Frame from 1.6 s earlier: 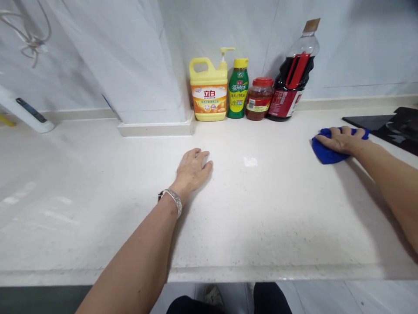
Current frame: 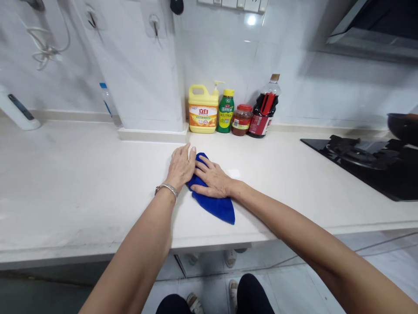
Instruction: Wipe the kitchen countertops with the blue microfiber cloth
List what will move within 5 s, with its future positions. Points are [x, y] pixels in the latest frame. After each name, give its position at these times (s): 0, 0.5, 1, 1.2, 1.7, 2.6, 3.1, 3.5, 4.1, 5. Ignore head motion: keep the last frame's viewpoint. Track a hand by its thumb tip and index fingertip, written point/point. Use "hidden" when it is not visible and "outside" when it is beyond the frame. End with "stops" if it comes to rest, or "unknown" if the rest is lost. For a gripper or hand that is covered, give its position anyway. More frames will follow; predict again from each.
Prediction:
blue microfiber cloth: [210, 190] [260, 214] [238, 235] [191, 233] [145, 202] [182, 163] [206, 164] [238, 168] [208, 185] [112, 240]
left hand: [193, 150]/[190, 144] [181, 176]/[178, 166] [85, 206]/[90, 192] [89, 205]/[88, 193] [87, 208]/[88, 195] [81, 209]/[86, 197] [80, 206]/[86, 196] [77, 207]/[83, 197] [77, 206]/[83, 198] [35, 201]/[65, 192]
right hand: [190, 191]/[186, 170] [244, 213]/[232, 192] [234, 242]/[215, 218] [183, 247]/[167, 228] [121, 204]/[113, 189] [168, 160]/[167, 152] [195, 158]/[194, 151] [225, 161]/[225, 153] unknown

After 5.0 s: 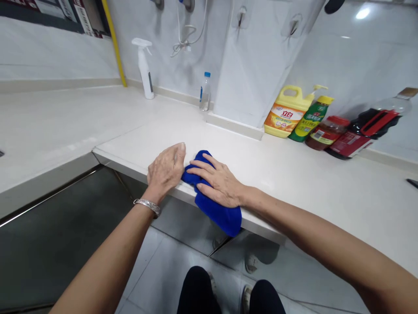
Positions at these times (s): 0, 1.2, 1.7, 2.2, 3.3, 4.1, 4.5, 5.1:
blue microfiber cloth: [212, 193] [244, 151] [274, 165] [303, 188] [258, 211] [176, 159] [207, 144] [264, 164]
left hand: [183, 145]/[184, 146] [183, 154]/[186, 160] [182, 154]/[185, 159] [180, 164]/[183, 159] [141, 144]/[134, 143] [135, 144]/[131, 143] stops
right hand: [196, 187]/[187, 172] [235, 144]/[234, 137] [267, 155]/[265, 148] [295, 176]/[291, 166] [250, 216]/[238, 193] [162, 153]/[157, 142] [199, 138]/[198, 131] [256, 155]/[255, 148]

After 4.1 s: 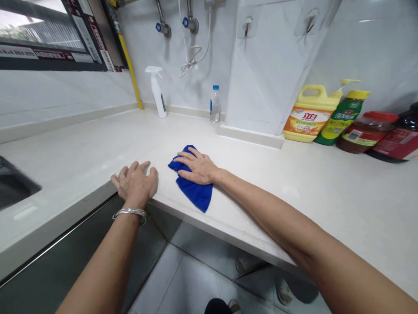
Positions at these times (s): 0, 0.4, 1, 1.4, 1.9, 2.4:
blue microfiber cloth: [193, 178] [223, 158] [291, 176] [329, 211] [325, 245] [231, 226]
left hand: [153, 167]/[149, 165] [152, 167]/[149, 165] [151, 168]/[150, 165] [73, 211]/[64, 201] [17, 249]/outside [29, 251]/[5, 229]
right hand: [178, 173]/[173, 162] [214, 152]/[213, 144] [280, 166]/[277, 157] [318, 197]/[310, 181] [307, 233]/[295, 207] [212, 224]/[202, 203]

